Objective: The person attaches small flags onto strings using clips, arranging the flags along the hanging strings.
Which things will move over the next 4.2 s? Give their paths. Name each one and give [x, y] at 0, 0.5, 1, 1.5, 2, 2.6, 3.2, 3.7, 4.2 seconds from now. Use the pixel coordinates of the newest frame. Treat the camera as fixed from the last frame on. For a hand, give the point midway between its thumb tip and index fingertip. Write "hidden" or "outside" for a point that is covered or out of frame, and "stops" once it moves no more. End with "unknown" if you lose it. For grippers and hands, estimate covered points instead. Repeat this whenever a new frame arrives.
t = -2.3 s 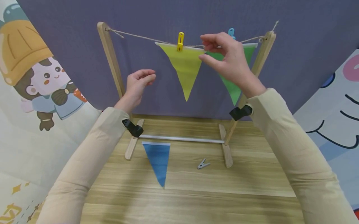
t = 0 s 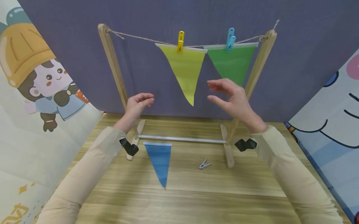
left hand: [154, 97] [156, 104] [157, 110] [155, 117] [154, 125] [152, 134] [148, 142] [146, 142] [146, 143]
right hand: [211, 91] [209, 101] [211, 110] [210, 118] [209, 129] [210, 141] [208, 154] [210, 162] [210, 164]

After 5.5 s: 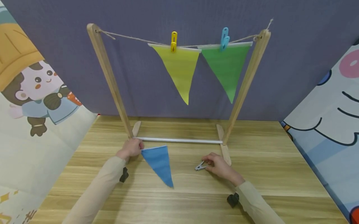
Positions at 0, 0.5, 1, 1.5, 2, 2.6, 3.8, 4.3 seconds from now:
blue triangular flag: [160, 162] [159, 168] [161, 161] [163, 157] [160, 150] [154, 144] [152, 127] [147, 118]
light grey clothespin: [201, 166] [201, 166] [200, 166] [197, 161] [197, 153] [195, 144] [186, 126] [180, 119]
left hand: [141, 151] [143, 152] [143, 151] [145, 145] [143, 139] [137, 131] [132, 114] [128, 106]
right hand: [206, 166] [205, 166] [205, 166] [203, 162] [203, 155] [202, 146] [194, 127] [189, 119]

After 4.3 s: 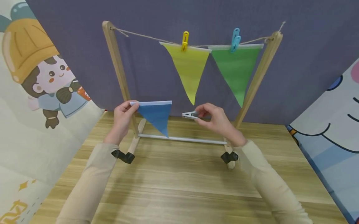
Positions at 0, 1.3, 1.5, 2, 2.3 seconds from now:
blue triangular flag: [158, 114] [161, 87] [162, 84] [163, 72] [162, 67]
light grey clothespin: [190, 116] [183, 81] [180, 75] [173, 55] [172, 41]
left hand: [139, 103] [140, 73] [140, 67] [138, 52] [136, 44]
right hand: [197, 116] [192, 81] [190, 74] [184, 53] [181, 38]

